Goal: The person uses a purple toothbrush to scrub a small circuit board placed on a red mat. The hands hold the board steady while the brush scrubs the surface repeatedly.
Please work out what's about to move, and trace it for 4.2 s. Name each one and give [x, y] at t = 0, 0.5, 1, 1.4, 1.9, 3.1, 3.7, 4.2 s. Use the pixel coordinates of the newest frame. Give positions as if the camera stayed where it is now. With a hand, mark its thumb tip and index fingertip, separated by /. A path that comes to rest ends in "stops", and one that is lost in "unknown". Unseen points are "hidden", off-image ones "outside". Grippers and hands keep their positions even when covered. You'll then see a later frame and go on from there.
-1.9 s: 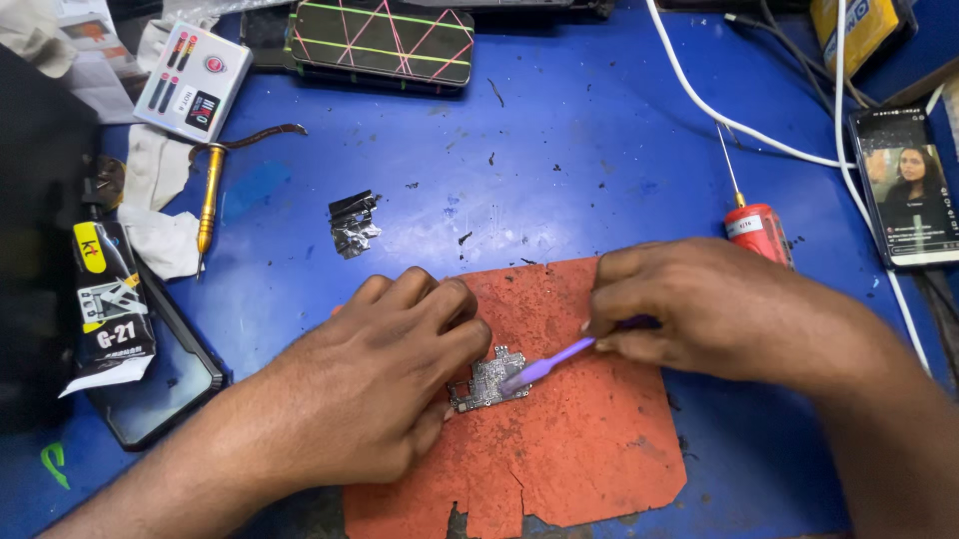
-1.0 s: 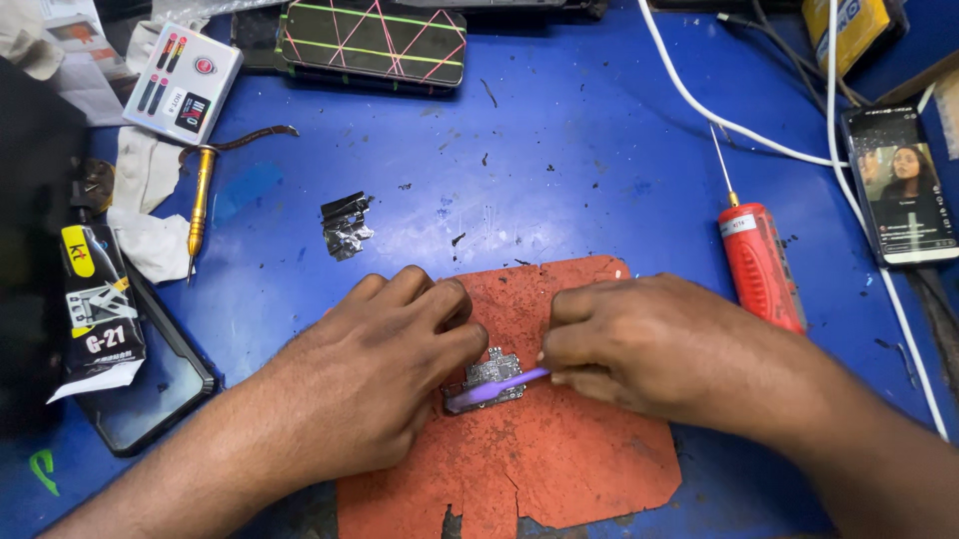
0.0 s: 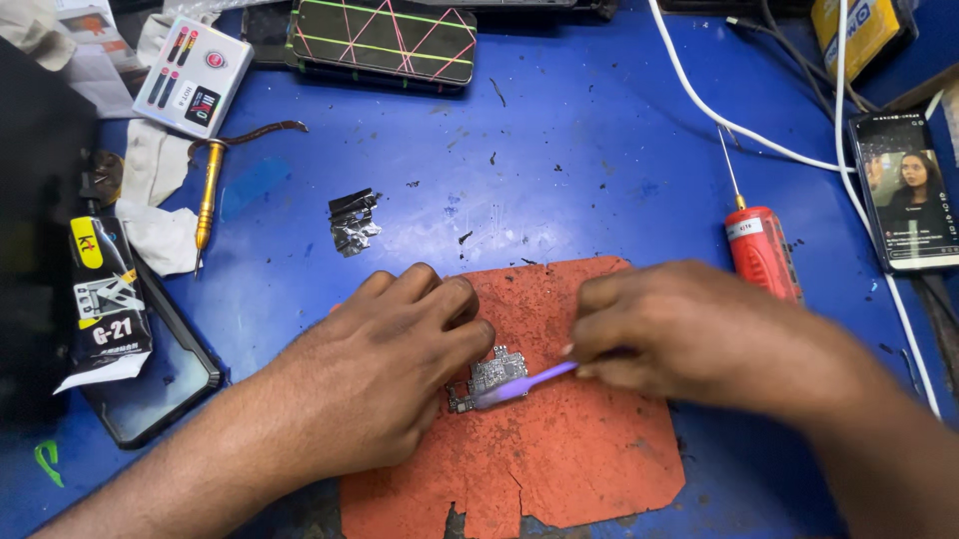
purple toothbrush: [533, 379] [501, 389] [534, 366] [544, 359] [527, 364] [496, 377] [540, 358] [500, 373]
right hand: [601, 384]/[586, 368] [575, 392]/[568, 370] [590, 379]/[575, 363] [588, 378]/[572, 358] [599, 369]/[584, 351] [579, 383]/[571, 363] [590, 372]/[574, 352] [570, 379]/[562, 355]

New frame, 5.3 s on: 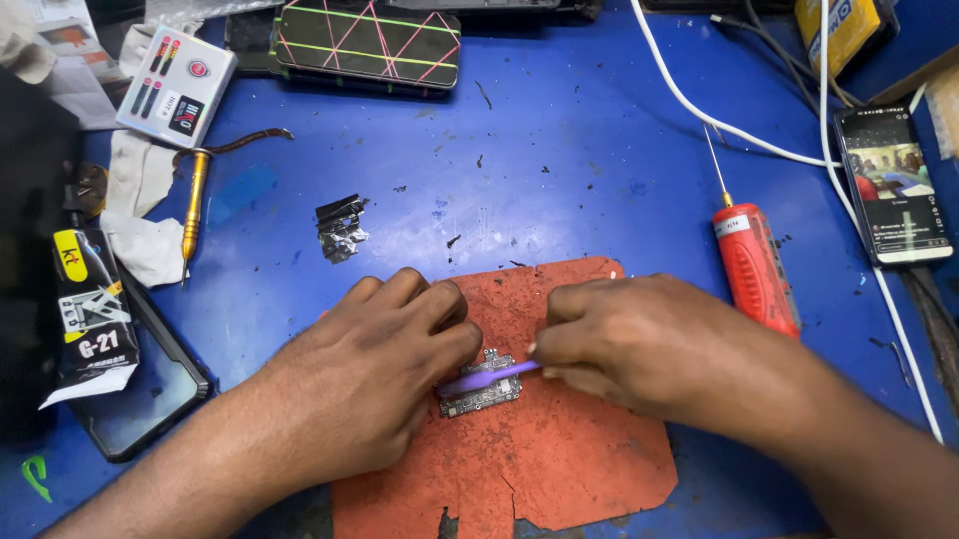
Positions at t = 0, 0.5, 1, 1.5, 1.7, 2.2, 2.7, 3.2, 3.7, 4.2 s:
purple toothbrush: [498, 374] [515, 368] [529, 359] [488, 374] [520, 358] [503, 364] [496, 372] [523, 358] [504, 366] [498, 372]
right hand: [576, 381]/[563, 361] [573, 377]/[552, 358] [568, 372]/[561, 355] [575, 379]/[559, 357] [567, 375]/[558, 358] [568, 375]/[560, 357] [573, 380]/[565, 363] [558, 374]/[545, 357] [593, 371]/[563, 352] [585, 366]/[556, 356]

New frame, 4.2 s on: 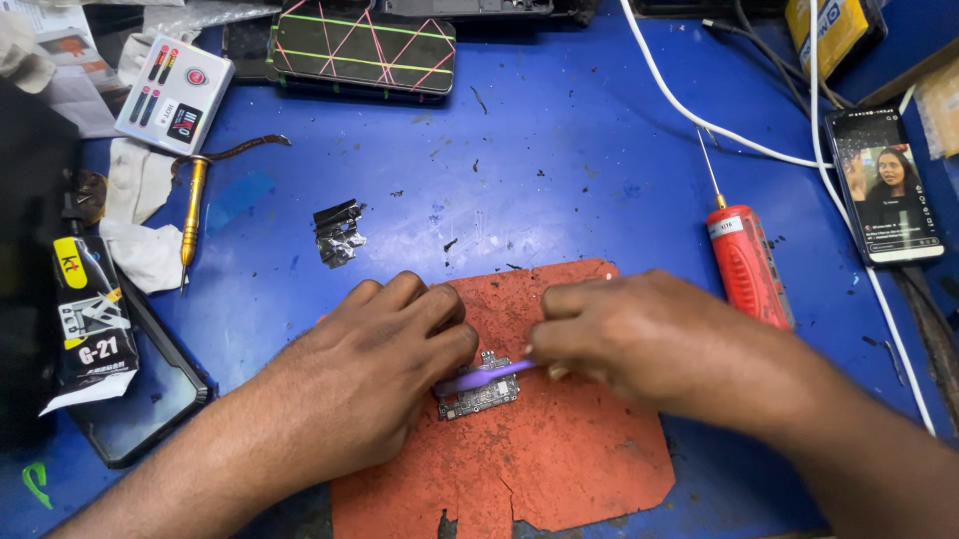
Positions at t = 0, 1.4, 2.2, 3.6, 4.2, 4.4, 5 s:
purple toothbrush: [494, 373] [486, 382] [487, 376] [495, 375] [530, 357] [481, 374] [507, 358]
right hand: [581, 367]/[552, 357] [578, 374]/[549, 355] [566, 376]/[535, 354] [561, 377]/[546, 358] [568, 368]/[558, 348] [559, 378]/[538, 352] [569, 369]/[560, 349]

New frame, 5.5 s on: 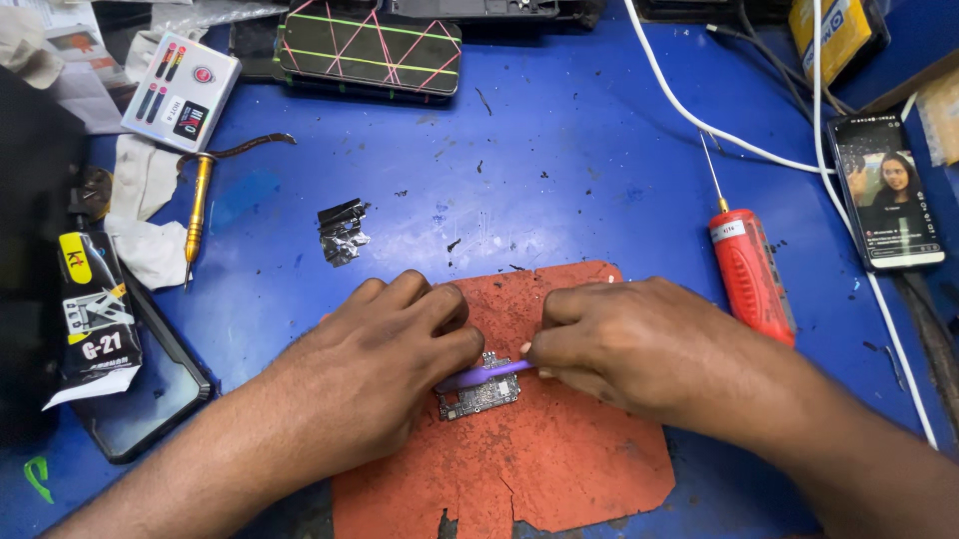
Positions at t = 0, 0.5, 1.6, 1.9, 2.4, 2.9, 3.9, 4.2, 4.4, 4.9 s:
purple toothbrush: [491, 371] [523, 358] [529, 360] [506, 370] [536, 360] [488, 373] [507, 384] [524, 379] [496, 391] [534, 380]
right hand: [563, 379]/[546, 355] [574, 370]/[556, 351] [590, 373]/[567, 352] [572, 380]/[545, 360] [581, 367]/[570, 352] [582, 382]/[568, 361] [562, 392]/[551, 373] [575, 387]/[568, 370] [564, 399]/[553, 383] [578, 389]/[569, 371]

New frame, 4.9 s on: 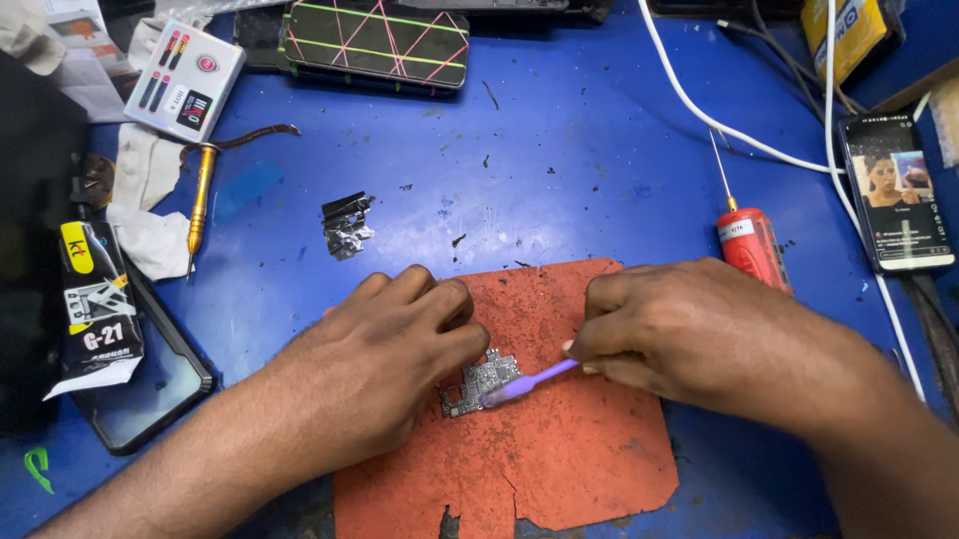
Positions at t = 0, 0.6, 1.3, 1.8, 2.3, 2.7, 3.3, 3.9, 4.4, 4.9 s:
purple toothbrush: [536, 377] [491, 383] [483, 377] [514, 364] [516, 359] [519, 359] [534, 354] [492, 368] [528, 358] [515, 361]
right hand: [581, 387]/[572, 368] [569, 388]/[548, 366] [589, 374]/[556, 357] [566, 381]/[552, 361] [576, 373]/[562, 359] [583, 367]/[561, 348] [580, 363]/[567, 347] [589, 366]/[557, 351] [577, 367]/[564, 354] [574, 371]/[559, 357]

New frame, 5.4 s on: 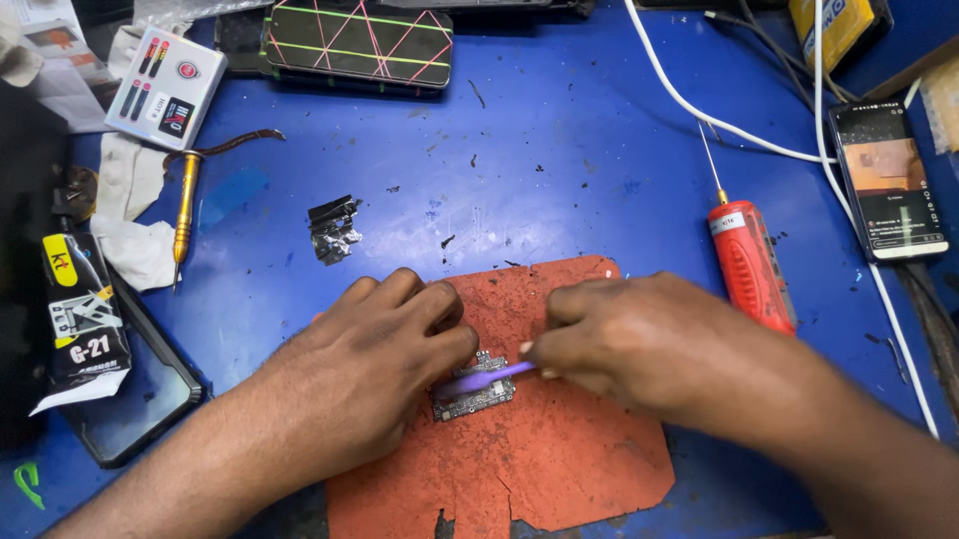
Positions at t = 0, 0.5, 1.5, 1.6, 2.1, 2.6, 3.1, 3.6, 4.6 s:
purple toothbrush: [491, 376] [524, 370] [522, 380] [522, 381] [492, 396] [527, 381] [522, 382] [488, 396] [526, 388]
right hand: [588, 377]/[556, 359] [570, 379]/[568, 364] [587, 388]/[592, 380] [584, 387]/[589, 381] [602, 389]/[596, 383] [592, 386]/[584, 374] [573, 388]/[571, 374] [583, 393]/[577, 381] [584, 390]/[585, 379]

